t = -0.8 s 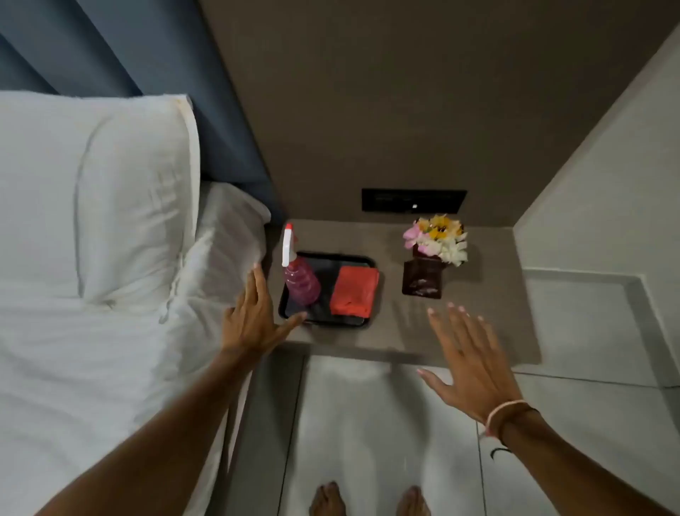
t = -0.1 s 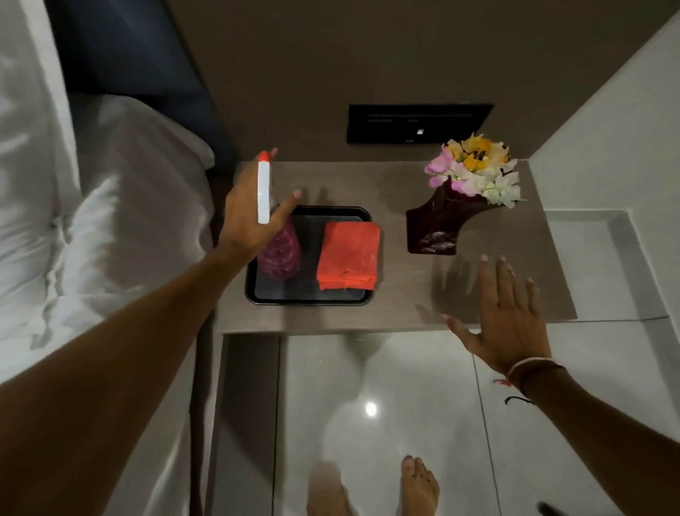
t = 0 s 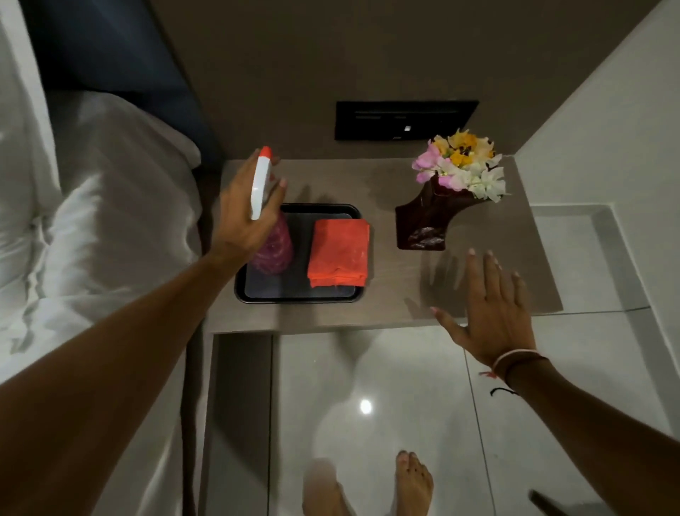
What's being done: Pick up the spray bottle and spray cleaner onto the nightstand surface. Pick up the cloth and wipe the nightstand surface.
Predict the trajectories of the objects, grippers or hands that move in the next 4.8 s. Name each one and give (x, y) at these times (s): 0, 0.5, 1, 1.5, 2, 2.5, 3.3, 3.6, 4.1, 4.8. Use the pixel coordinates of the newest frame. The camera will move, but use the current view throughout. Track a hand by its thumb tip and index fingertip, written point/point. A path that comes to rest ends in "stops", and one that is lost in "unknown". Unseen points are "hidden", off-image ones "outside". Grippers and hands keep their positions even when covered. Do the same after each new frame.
pink spray bottle: (270, 234) (358, 363) (398, 392) (377, 388) (277, 229) (256, 232) (270, 220) stops
red cloth: (339, 252) (339, 252) (339, 252) (339, 252) (339, 252) (328, 252) (352, 268) (410, 308) (468, 311) (454, 239)
left hand: (282, 184)/(268, 161) (390, 273)/(378, 279) (429, 290)/(427, 315) (410, 287)/(409, 297) (261, 139)/(268, 173) (260, 171)/(259, 192) (290, 355)/(246, 285) (384, 342)/(356, 272) (486, 204)/(496, 145) (473, 187)/(485, 147)
right hand: (434, 306)/(474, 256) (476, 307)/(524, 249) (500, 326)/(545, 269) (475, 331)/(514, 275) (394, 315)/(420, 260) (338, 235)/(344, 215) (350, 264)/(356, 250) (419, 302)/(410, 290) (485, 318)/(480, 298) (444, 272)/(471, 236)

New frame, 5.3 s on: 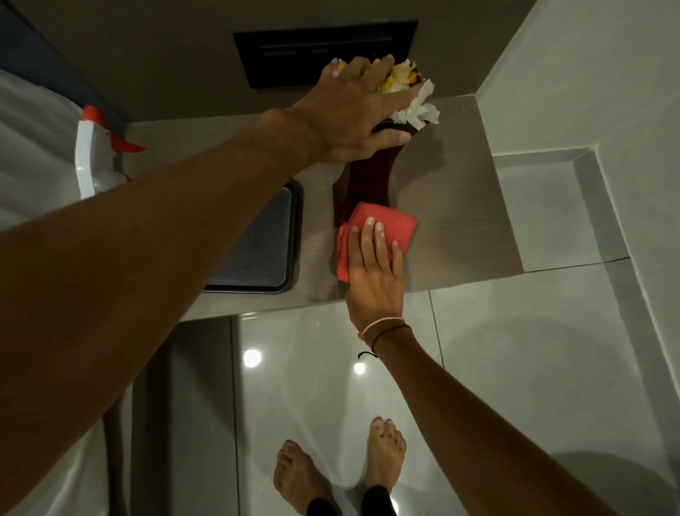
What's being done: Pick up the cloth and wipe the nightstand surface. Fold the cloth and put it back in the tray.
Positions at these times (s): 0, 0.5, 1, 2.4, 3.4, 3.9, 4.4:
red cloth: (375, 240) (371, 208) (384, 238) (339, 270) (263, 233) (249, 232) (249, 232)
black tray: (255, 247) (255, 247) (255, 247) (255, 247) (255, 247) (226, 231) (234, 228)
left hand: (401, 136)/(412, 85) (401, 132)/(409, 82) (398, 138)/(408, 86) (406, 162)/(418, 104) (236, 251)/(241, 233) (156, 283)/(142, 268) (154, 289)/(156, 281)
right hand: (351, 273)/(356, 226) (356, 246)/(370, 193) (384, 274)/(384, 230) (337, 290)/(325, 270) (304, 239)/(312, 214) (273, 273)/(289, 264) (298, 261)/(302, 254)

